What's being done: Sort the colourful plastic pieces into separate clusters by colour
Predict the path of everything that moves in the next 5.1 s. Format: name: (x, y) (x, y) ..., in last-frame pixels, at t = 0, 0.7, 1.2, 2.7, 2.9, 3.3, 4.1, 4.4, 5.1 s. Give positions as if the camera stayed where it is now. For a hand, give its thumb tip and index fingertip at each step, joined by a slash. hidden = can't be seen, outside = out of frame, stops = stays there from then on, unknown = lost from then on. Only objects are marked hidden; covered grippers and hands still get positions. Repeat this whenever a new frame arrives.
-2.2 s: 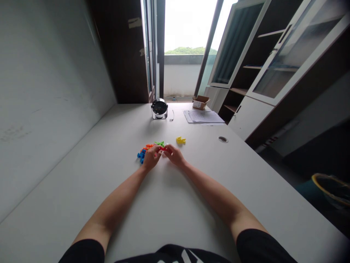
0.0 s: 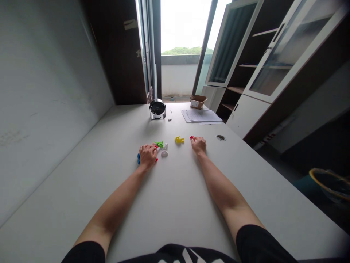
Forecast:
left hand: (156, 150)/(158, 151) (157, 150)/(158, 151) (145, 145)/(150, 143) (152, 152)/(157, 149) (154, 153)/(159, 150) (154, 153)/(158, 149) (156, 153)/(157, 153) (156, 153)/(156, 153) (153, 149)/(155, 146)
right hand: (194, 140)/(193, 140) (194, 139)/(193, 140) (186, 138)/(184, 138) (166, 151)/(165, 153) (167, 150)/(166, 151) (167, 150)/(166, 152) (167, 153)/(162, 149) (169, 147)/(167, 148) (166, 150)/(163, 146)

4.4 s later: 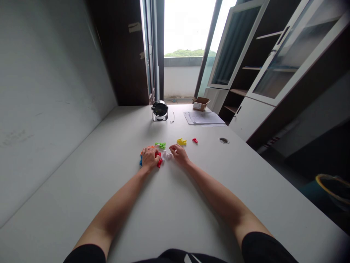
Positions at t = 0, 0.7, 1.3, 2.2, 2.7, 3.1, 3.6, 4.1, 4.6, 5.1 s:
red plastic piece: (159, 153) (157, 148) (157, 148) (165, 153) (165, 153) (165, 152) (165, 152) (165, 150) (166, 151) (197, 139)
left hand: (158, 155)/(159, 155) (156, 150)/(158, 148) (158, 152)/(159, 147) (161, 151)/(162, 151) (162, 155)/(164, 150) (163, 155)/(165, 150) (163, 155)/(165, 147) (163, 153)/(166, 149) stops
right hand: (172, 149)/(169, 150) (169, 152)/(165, 148) (171, 152)/(167, 151) (166, 156)/(164, 152) (166, 154)/(167, 154) (166, 154)/(169, 156) (168, 151)/(168, 157) (168, 152)/(168, 150) (168, 153)/(166, 152) (197, 140)/(198, 139)

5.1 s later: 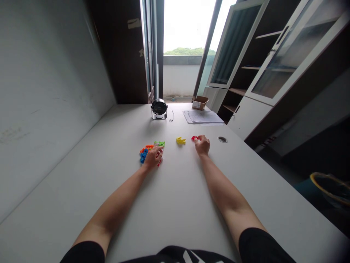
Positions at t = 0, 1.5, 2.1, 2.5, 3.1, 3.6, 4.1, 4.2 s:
right hand: (196, 138)/(197, 138) (192, 142)/(191, 141) (192, 142)/(191, 141) (192, 142)/(192, 141) (192, 141)/(192, 141) (187, 140)/(184, 140) (167, 153)/(164, 150) (166, 154)/(163, 151)

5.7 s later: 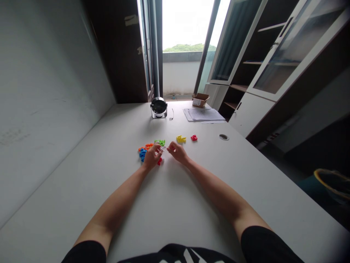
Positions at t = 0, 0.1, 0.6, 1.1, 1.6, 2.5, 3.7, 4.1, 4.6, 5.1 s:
white plastic piece: (165, 148) (164, 148) (163, 150) (165, 149) (163, 150) (165, 148) (200, 138) (200, 138) (207, 139) (208, 138)

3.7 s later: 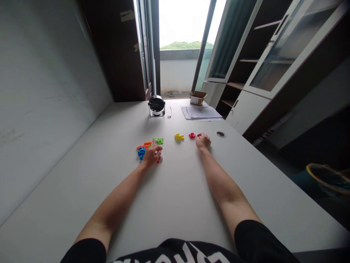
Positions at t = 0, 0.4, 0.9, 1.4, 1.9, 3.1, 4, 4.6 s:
red plastic piece: (159, 161) (159, 161) (159, 161) (159, 161) (159, 161) (165, 154) (161, 149) (161, 148)
white plastic piece: (198, 136) (198, 135) (204, 136) (205, 136) hidden (207, 136) stops
left hand: (160, 151)/(163, 150) (160, 151)/(163, 151) (160, 151)/(163, 151) (155, 149)/(157, 147) (155, 151)/(160, 149) (162, 158)/(165, 155) (160, 152)/(162, 150) (160, 150)/(161, 152)
right hand: (199, 138)/(198, 137) (198, 137)/(198, 135) (204, 138)/(206, 135) (207, 137)/(206, 136) (203, 135)/(201, 133) (174, 144)/(172, 145) (165, 151)/(161, 147) (164, 152)/(160, 147)

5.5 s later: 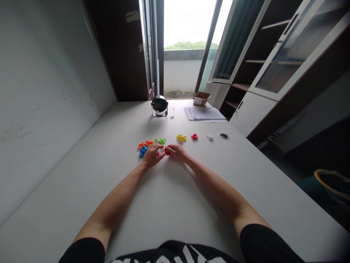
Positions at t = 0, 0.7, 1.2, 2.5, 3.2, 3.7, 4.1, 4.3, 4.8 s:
red plastic piece: (167, 152) (165, 151) (164, 151) (161, 150) (161, 147) (163, 149) (163, 148) (171, 140) (203, 136)
left hand: (164, 153)/(164, 148) (163, 152)/(165, 149) (162, 152)/(162, 153) (162, 153)/(162, 150) (162, 149)/(162, 149) (160, 146)/(161, 152) (160, 147)/(161, 152) (159, 148)/(161, 150) (160, 150)/(161, 151)
right hand: (166, 149)/(167, 154) (167, 150)/(166, 148) (167, 150)/(165, 149) (169, 151)/(167, 150) (167, 151)/(165, 149) (165, 152)/(164, 148) (166, 151)/(164, 149) (175, 142)/(175, 140) (202, 135)/(204, 136)

